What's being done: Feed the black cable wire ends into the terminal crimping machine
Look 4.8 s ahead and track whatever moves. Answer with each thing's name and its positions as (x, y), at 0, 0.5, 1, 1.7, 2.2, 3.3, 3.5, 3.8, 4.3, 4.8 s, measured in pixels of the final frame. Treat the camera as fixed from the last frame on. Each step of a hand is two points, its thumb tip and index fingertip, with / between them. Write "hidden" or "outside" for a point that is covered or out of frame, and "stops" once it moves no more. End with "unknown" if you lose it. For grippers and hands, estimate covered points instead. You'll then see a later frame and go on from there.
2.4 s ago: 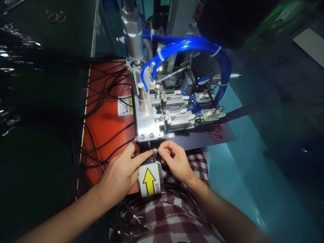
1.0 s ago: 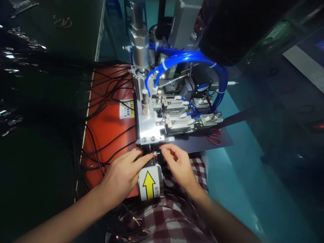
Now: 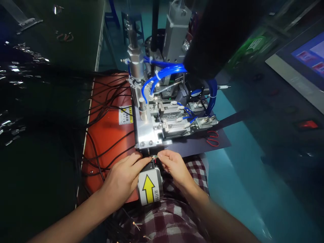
black cable with stripped wire ends: (152, 158) (153, 159) (151, 159) (152, 158) (131, 147) stops
black cable with stripped wire ends: hidden hidden hidden hidden hidden (130, 195) (153, 215) (157, 187) (158, 180) (162, 184)
left hand: (141, 166)/(151, 159) (141, 166)/(151, 159) (141, 166)/(150, 160) (144, 170)/(153, 160) (119, 184)/(128, 166) (113, 187)/(124, 190) (131, 206)/(143, 208) (144, 196)/(150, 200) (159, 184)/(162, 185) (162, 186)/(162, 192)
right hand: (158, 154)/(159, 160) (158, 159)/(159, 165) (157, 153)/(159, 161) (157, 153)/(158, 160) (156, 154)/(158, 161) (178, 155)/(176, 164) (174, 158)/(173, 168) (173, 163)/(163, 170) (162, 178)/(163, 182) (164, 172)/(166, 180)

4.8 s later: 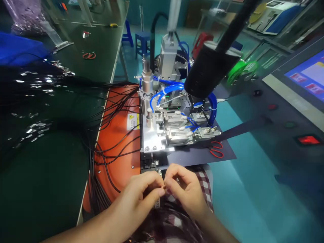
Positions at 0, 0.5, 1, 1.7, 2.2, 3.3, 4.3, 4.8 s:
black cable with stripped wire ends: (164, 187) (160, 175) (161, 174) (160, 173) (160, 174) (161, 178) stops
left hand: (164, 188)/(164, 194) (162, 176)/(164, 182) (160, 174)/(165, 177) (160, 174)/(162, 178) (160, 176)/(162, 174) (161, 179)/(159, 181) (161, 178)/(162, 180) (161, 178)/(163, 179)
right hand: (166, 175)/(168, 183) (164, 172)/(165, 177) (167, 167)/(165, 174) (164, 172)/(163, 173) (167, 171)/(165, 171) (167, 170)/(160, 170) (165, 178)/(164, 177) (165, 176)/(162, 179)

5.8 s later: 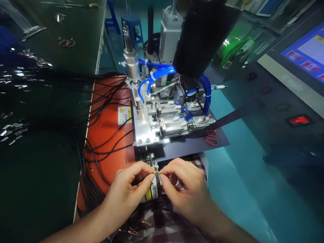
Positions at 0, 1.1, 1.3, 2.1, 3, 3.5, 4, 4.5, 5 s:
black cable with stripped wire ends: (155, 173) (153, 165) (152, 165) (152, 166) (152, 167) (150, 165) (150, 164) (152, 166) (153, 169)
left hand: (155, 175)/(157, 178) (154, 166)/(151, 171) (154, 165)/(150, 170) (153, 165)/(151, 166) (153, 168)/(151, 169) (151, 164)/(150, 165) (150, 163)/(150, 168) (153, 167)/(152, 168) (154, 171)/(154, 172)
right hand: (164, 175)/(162, 180) (161, 174)/(155, 164) (160, 176)/(155, 163) (159, 179)/(154, 165) (153, 164)/(154, 167) (151, 169)/(153, 172) (154, 163)/(156, 167) (159, 173)/(154, 171) (159, 174)/(156, 176)

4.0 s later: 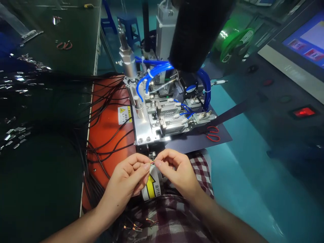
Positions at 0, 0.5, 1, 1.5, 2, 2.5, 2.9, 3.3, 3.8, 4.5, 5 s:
black cable with stripped wire ends: (152, 163) (153, 164) (155, 167) (155, 175) (156, 175) (153, 167) (153, 166) (157, 172) (154, 166) (155, 175) (151, 167)
left hand: (151, 162)/(152, 166) (155, 165)/(153, 166) (156, 169)/(155, 170) (157, 178)/(159, 183) (160, 177)/(156, 179) (155, 168)/(152, 173) (155, 168)/(154, 172) (157, 173)/(158, 175) (155, 168)/(155, 173) (161, 177)/(159, 184) (151, 165)/(150, 176)
right hand: (156, 161)/(157, 165) (160, 171)/(156, 169) (160, 172)/(158, 174) (160, 172)/(160, 177) (156, 171)/(160, 174) (160, 166)/(159, 168) (160, 164)/(161, 168) (159, 170)/(163, 171) (161, 165)/(163, 171) (154, 171)/(159, 175) (154, 161)/(157, 165)

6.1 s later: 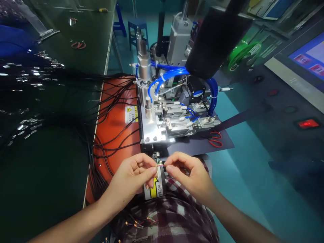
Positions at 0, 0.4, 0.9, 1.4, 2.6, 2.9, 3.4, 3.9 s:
black cable with stripped wire ends: (157, 166) (158, 167) (161, 172) (162, 173) (159, 164) (158, 164) (156, 169) (162, 175)
left hand: (159, 166)/(157, 170) (161, 167)/(157, 169) (163, 175)/(159, 175) (165, 177)/(160, 177) (161, 165)/(160, 167) (161, 166)/(159, 167) (155, 174)/(156, 182) (162, 175)/(162, 181)

